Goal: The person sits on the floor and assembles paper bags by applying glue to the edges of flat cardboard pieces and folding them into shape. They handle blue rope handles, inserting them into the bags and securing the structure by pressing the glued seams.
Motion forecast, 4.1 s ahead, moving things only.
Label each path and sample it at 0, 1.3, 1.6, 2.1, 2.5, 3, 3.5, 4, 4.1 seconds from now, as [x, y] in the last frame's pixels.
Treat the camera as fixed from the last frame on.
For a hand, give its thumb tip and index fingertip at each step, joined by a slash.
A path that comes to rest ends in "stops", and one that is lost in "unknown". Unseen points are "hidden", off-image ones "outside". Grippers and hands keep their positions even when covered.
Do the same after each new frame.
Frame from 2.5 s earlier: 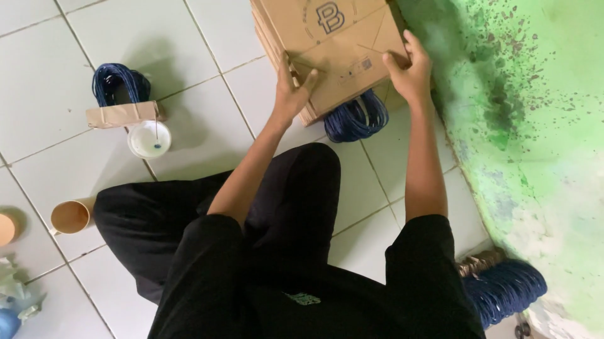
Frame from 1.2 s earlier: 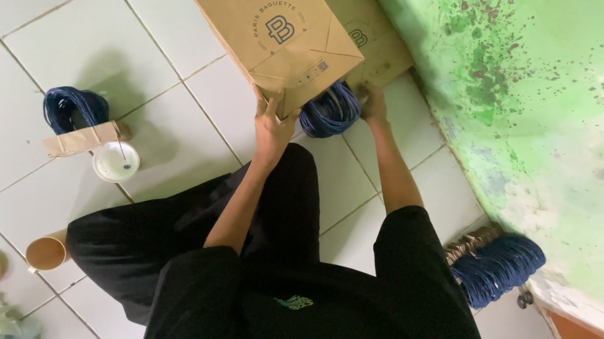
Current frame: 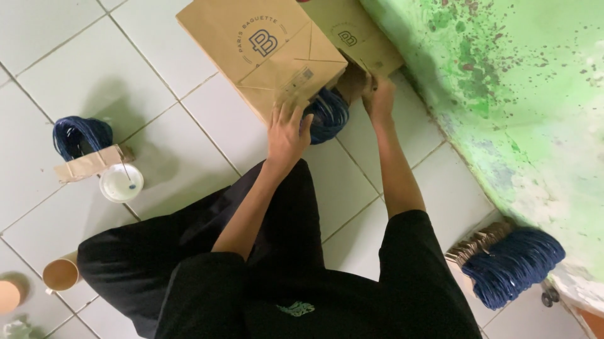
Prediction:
stack of flat brown paper bags: [261, 49] [226, 57] stops
flat brown paper bag with logo: [264, 43] [215, 76] [180, 143] [163, 151] [122, 89] [166, 118] [154, 119] [129, 124] [129, 124]
small bundle of blue rope handles with paper strips: [88, 151] [88, 151] [88, 151] [88, 151] [88, 151] [88, 151] [88, 151] [75, 153] [78, 150]
left hand: [314, 114]/[307, 103] [186, 151]/[151, 121] [96, 232]/[86, 194] [0, 251]/[46, 210] [8, 197]/[18, 148] [163, 175]/[143, 163] [162, 178]/[147, 170] [51, 192]/[32, 186] [57, 185]/[36, 180]
right hand: [367, 74]/[364, 72] [320, 128]/[317, 112] [209, 120]/[200, 122] [145, 128]/[161, 116] [149, 143]/[157, 133] [148, 198]/[157, 194] [195, 159]/[198, 132] [100, 173]/[88, 161] [91, 174]/[72, 159]

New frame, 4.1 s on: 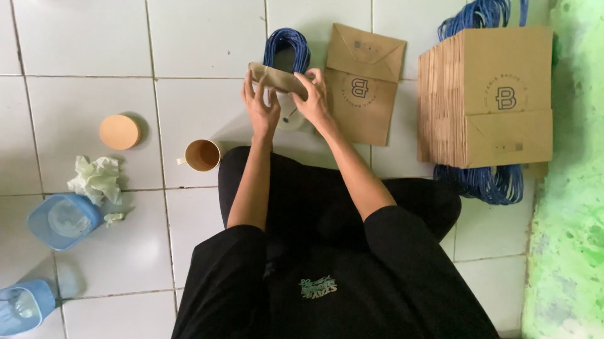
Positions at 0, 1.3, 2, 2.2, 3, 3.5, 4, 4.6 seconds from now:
blue rope handle with paper strip: hidden [277, 70] [277, 70] [277, 69] [318, 103] [355, 126] [374, 134] [348, 123]
left hand: [268, 87]/[265, 73] [264, 77]/[251, 66] [269, 80]/[256, 69] [270, 79]/[255, 68] [298, 100]/[296, 90] [343, 130]/[341, 122] [360, 144]/[356, 126] [334, 133]/[324, 112]
right hand: [292, 96]/[295, 75] [285, 90]/[290, 68] [285, 84]/[290, 67] [285, 83]/[291, 66] [325, 114]/[332, 84] [374, 129]/[378, 112] [379, 145]/[403, 117] [360, 133]/[373, 110]

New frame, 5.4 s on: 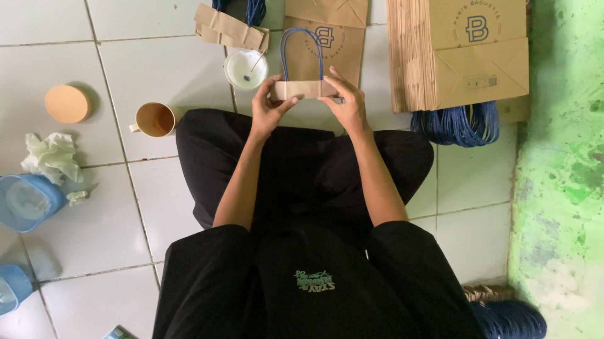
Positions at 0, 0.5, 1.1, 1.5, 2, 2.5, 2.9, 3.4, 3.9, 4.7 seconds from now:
blue rope handle with paper strip: [305, 89] [303, 89] [302, 92] [307, 92] [328, 64] [321, 58] [319, 55] [324, 52] stops
small thin glue brush: [253, 68] [253, 68] [253, 68] [253, 68] [253, 68] [253, 68] [253, 68] [253, 68] [253, 68] [265, 70]
left hand: [295, 99]/[278, 75] [288, 95]/[275, 80] [291, 100]/[272, 76] [291, 97]/[280, 79] [311, 70]/[307, 45] [294, 55]/[297, 52] [295, 82]/[301, 66] [253, 75]/[234, 50] [236, 74]/[239, 65] [248, 72]/[248, 69]
right hand: [319, 94]/[324, 75] [316, 98]/[326, 75] [315, 99]/[320, 82] [318, 95]/[325, 79] [339, 80]/[349, 55] [336, 68]/[337, 50] [345, 82]/[353, 49] [339, 83]/[347, 57] [283, 60]/[290, 54] [267, 67]/[266, 64]

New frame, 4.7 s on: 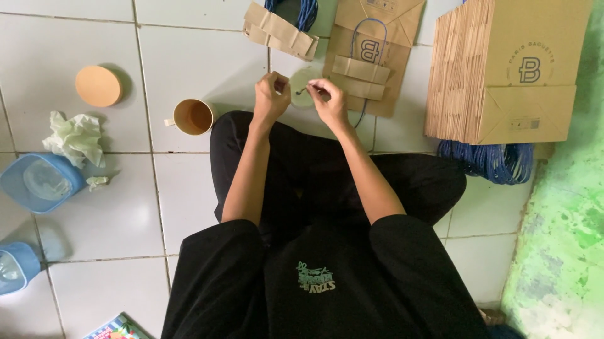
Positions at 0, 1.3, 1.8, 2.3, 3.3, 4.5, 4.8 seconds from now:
small thin glue brush: [307, 89] [385, 67] [385, 68] [377, 70] [370, 60] [396, 67] [377, 64]
left hand: [285, 85]/[286, 82] [343, 96]/[352, 77] [344, 96]/[351, 82] [342, 90]/[345, 88] [347, 86]/[347, 89] [346, 86]/[347, 85] [346, 85]/[348, 83]
right hand: [308, 85]/[308, 82] [393, 62]/[398, 65] [391, 66]/[396, 65] [379, 67]/[382, 66] [374, 58]/[376, 58] [401, 64]/[404, 65] [382, 63]/[386, 63]

